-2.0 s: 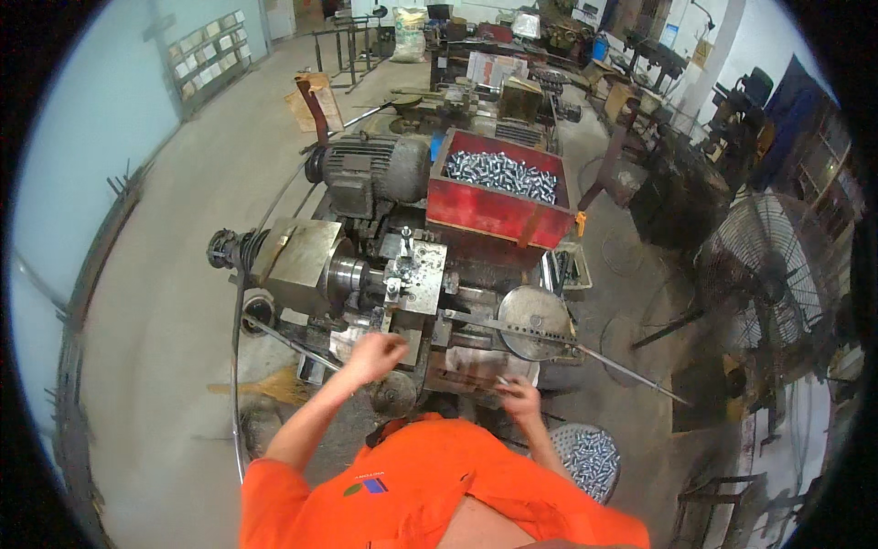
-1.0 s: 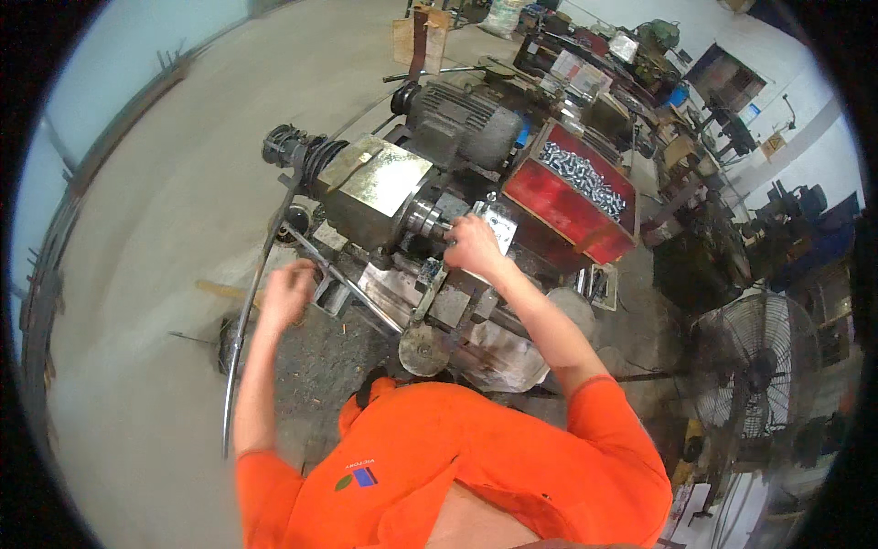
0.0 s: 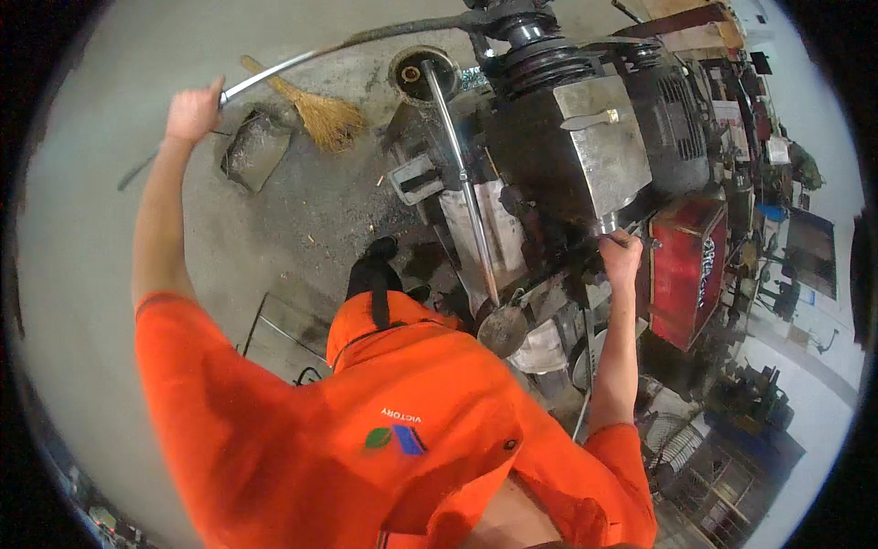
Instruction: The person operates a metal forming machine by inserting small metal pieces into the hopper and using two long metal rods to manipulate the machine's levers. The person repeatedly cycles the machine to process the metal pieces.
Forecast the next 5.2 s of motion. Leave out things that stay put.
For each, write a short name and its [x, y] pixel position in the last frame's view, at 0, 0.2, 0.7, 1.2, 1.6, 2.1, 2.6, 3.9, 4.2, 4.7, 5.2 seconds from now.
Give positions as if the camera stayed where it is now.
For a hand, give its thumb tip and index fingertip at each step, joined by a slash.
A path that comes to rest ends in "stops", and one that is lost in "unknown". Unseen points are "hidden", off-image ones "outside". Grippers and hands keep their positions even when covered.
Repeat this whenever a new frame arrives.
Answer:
long curved clamp lever: [281, 66] [283, 60] [303, 76] [303, 76] [303, 76] [303, 76] [303, 76] [303, 76] [302, 102] [415, 94] [381, 162]
straight steel lever with round hub: [465, 185] [465, 185] [465, 185] [465, 185] [458, 193] [441, 174] [467, 194] stops
steel feed lever on large disc: [573, 417] [573, 417] [573, 417] [568, 414] [526, 411] [517, 400] [568, 422] [582, 437] stops
steel tool carriage block: [625, 269] [625, 269] [625, 269] [565, 215] [585, 229] [578, 220] [557, 203] [619, 263] stops
small shiny metal piece: [610, 237] [607, 233] [608, 237] [610, 242] [610, 242] [610, 242] [610, 242] [610, 242] [598, 219] [719, 325] hidden
left hand: [212, 112]/[217, 93] [210, 94]/[218, 74] [384, 180]/[385, 166] [402, 137]/[393, 126] [449, 119]/[436, 122] [420, 107]/[412, 105] [380, 162]/[373, 160] [386, 103]/[367, 94] [252, 140]/[241, 148] [341, 164]/[324, 137] [469, 205]/[468, 192]
right hand: [605, 241]/[605, 240] [602, 236]/[602, 232] [584, 354]/[592, 338] [559, 414]/[571, 411] [511, 419]/[515, 420] [490, 403]/[487, 402] [561, 414]/[573, 417] [595, 275]/[604, 258] [577, 222]/[582, 214] [687, 314]/[706, 303] [460, 417]/[462, 416]

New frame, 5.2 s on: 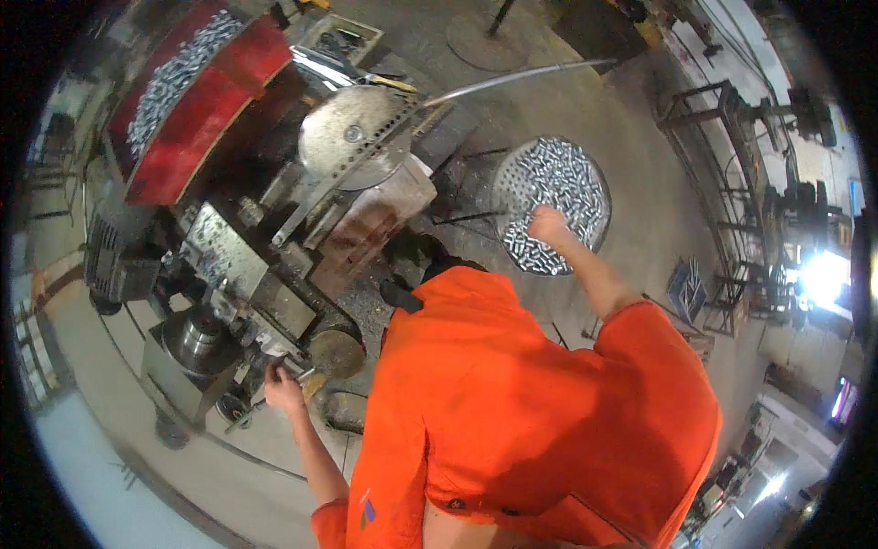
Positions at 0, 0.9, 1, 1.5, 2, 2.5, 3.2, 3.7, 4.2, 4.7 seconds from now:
long curved clamp lever: [254, 457] [254, 457] [254, 457] [254, 457] [254, 457] [281, 462] [271, 488] stops
steel feed lever on large disc: [514, 77] [514, 77] [514, 77] [514, 77] [514, 77] [514, 77] [514, 77] [514, 77] [500, 109] [466, 207]
small shiny metal piece: [534, 210] [459, 208] [382, 235] [304, 351] [212, 290] [212, 289] [214, 296] stops
left hand: [279, 366]/[274, 362] [260, 362]/[260, 354] [282, 342]/[282, 334] [295, 356]/[311, 354] [296, 488]/[286, 484] [328, 472]/[325, 475] [283, 423]/[281, 422] [291, 380]/[288, 383] [252, 406]/[265, 403] [256, 395]/[260, 394]
right hand: [531, 228]/[533, 219] [465, 213]/[456, 206] [412, 257]/[389, 244] [331, 363]/[313, 364] [225, 294]/[218, 291] [227, 296]/[222, 293] [264, 318]/[240, 316] [451, 137]/[429, 116] [519, 116]/[523, 107] [486, 232]/[487, 228]

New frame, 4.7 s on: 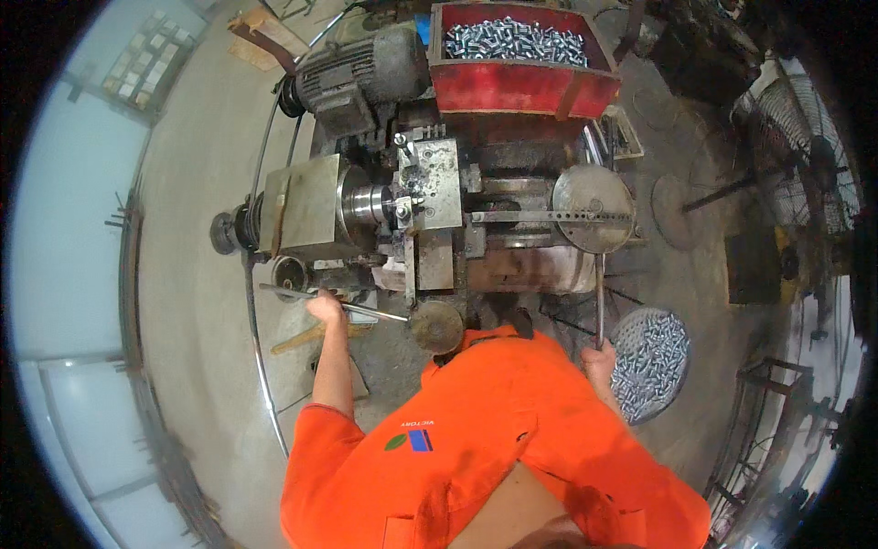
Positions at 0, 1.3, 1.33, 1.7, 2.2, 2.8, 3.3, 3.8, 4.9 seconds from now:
long curved clamp lever: [258, 354] [258, 354] [258, 354] [258, 354] [270, 345] [273, 308] [303, 389] stops
steel feed lever on large disc: [599, 318] [695, 256] stops
small shiny metal piece: [388, 201] [388, 201] [388, 201] [388, 201] [382, 199] [528, 58] hidden hidden hidden
small shiny metal piece: hidden hidden hidden hidden hidden hidden hidden [617, 347] [435, 278]
left hand: [320, 286]/[323, 289] [378, 307]/[370, 309] [377, 307]/[370, 308] [370, 314]/[359, 309] [272, 385]/[282, 392] [303, 343]/[291, 343] [386, 285]/[383, 283] [380, 289]/[376, 281] [439, 281]/[436, 289]
right hand: [590, 348]/[592, 346] [606, 360]/[610, 349] [606, 359]/[609, 348] [548, 233]/[545, 212] [390, 215]/[394, 208] [521, 92]/[516, 66] [582, 371]/[588, 365] [613, 356]/[619, 358] [450, 315]/[430, 299]

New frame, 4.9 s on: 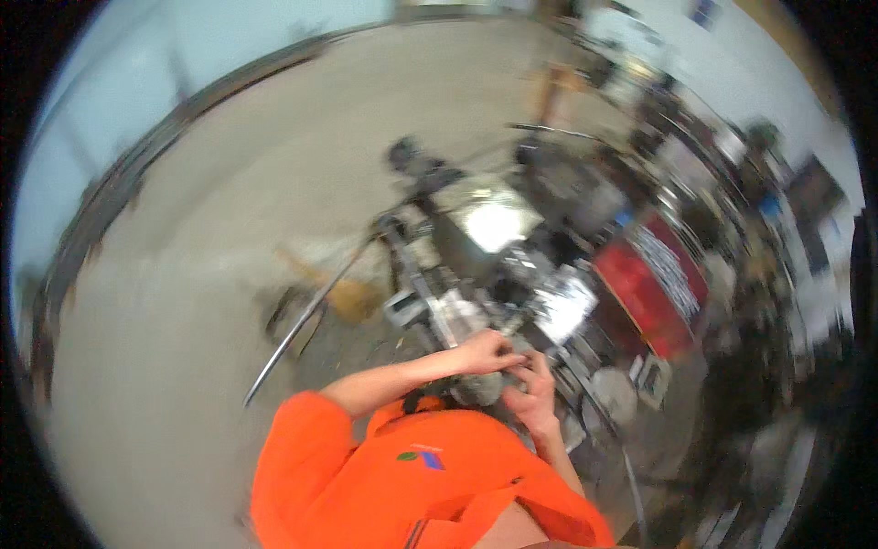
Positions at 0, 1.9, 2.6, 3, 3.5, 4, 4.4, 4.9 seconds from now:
long curved clamp lever: [313, 309] [313, 309] [313, 309] [313, 309] [313, 309] [313, 309] [323, 290] [350, 266]
small shiny metal piece: [523, 357] [413, 370] [416, 374] [427, 359] [423, 360] [436, 360] [483, 349] [528, 283]
left hand: [522, 361]/[504, 362] [411, 372]/[408, 366] [402, 361]/[405, 359] [378, 344]/[380, 342] [365, 346]/[363, 340] [335, 340]/[338, 324] [301, 315]/[302, 321] [303, 305]/[308, 321]
right hand: [511, 387]/[509, 366] [424, 364]/[417, 371] [431, 363]/[421, 369] [435, 345]/[432, 354] [433, 346]/[426, 354] [446, 347]/[440, 355] [500, 360]/[487, 356] [529, 302]/[528, 297]

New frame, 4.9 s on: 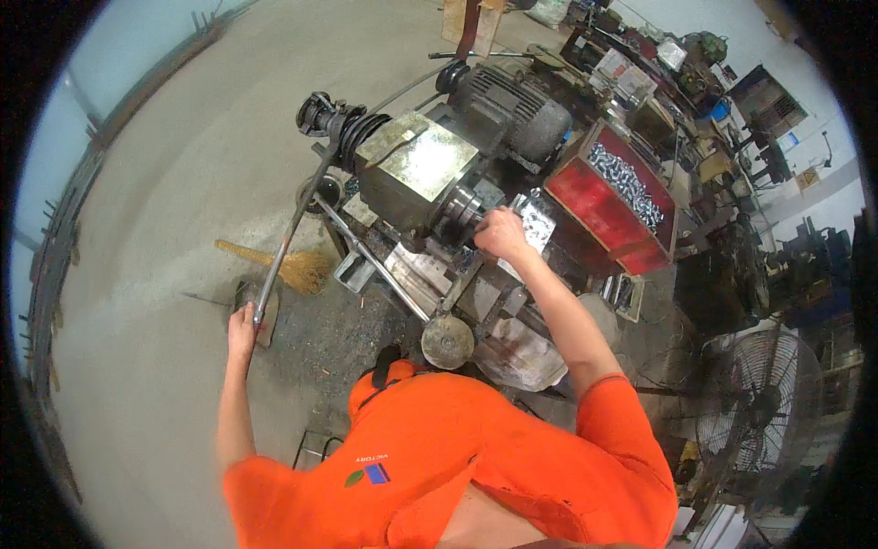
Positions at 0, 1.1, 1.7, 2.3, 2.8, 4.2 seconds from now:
long curved clamp lever: [284, 247] [240, 196] [272, 232] stops
steel feed lever on large disc: hidden hidden [652, 407] [629, 412] [562, 413] [633, 419]
left hand: [249, 301]/[259, 316] [202, 256]/[203, 246] [334, 269]/[331, 262] [329, 228]/[325, 235] [349, 233]/[346, 230] [354, 279]/[345, 273]
right hand: [485, 239]/[483, 234] [484, 246]/[490, 241] [563, 359]/[569, 345] [609, 401]/[615, 398] [539, 424]/[540, 425] [520, 451]/[527, 445]

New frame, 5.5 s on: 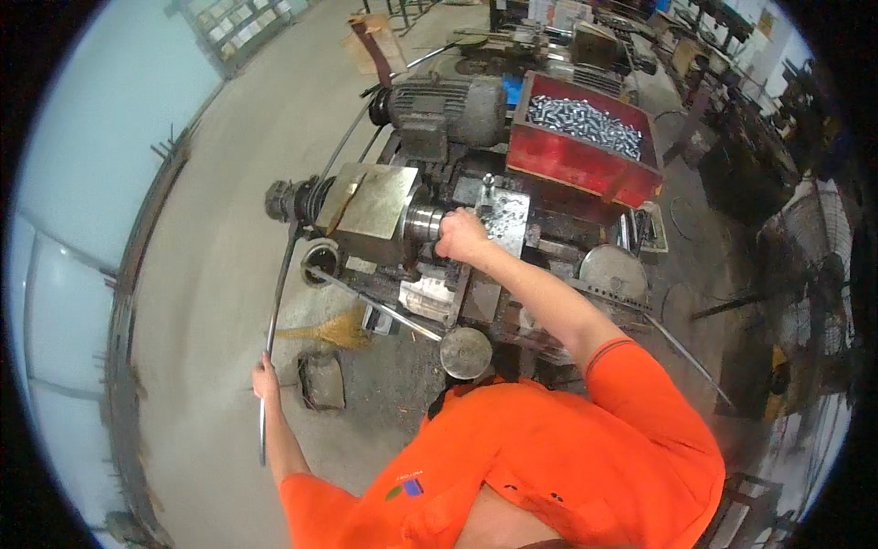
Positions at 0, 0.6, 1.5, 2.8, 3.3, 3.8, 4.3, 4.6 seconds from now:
long curved clamp lever: [273, 327] [303, 298] [308, 319] [308, 319] [301, 300] [261, 302] [256, 310] [256, 310]
small shiny metal piece: hidden hidden [603, 436] [454, 226] stops
left hand: [266, 353]/[271, 365] [315, 349]/[299, 345] [402, 297]/[403, 289] [289, 380]/[285, 374] [300, 361]/[294, 359] [249, 339]/[243, 331] [371, 325]/[371, 318] [361, 315]/[353, 310]
right hand: [444, 245]/[449, 234] [543, 175]/[537, 144] [587, 442]/[591, 442] [461, 245]/[460, 236] [464, 238]/[472, 235] [463, 246]/[464, 237] [587, 331]/[588, 319] [663, 343]/[673, 327]

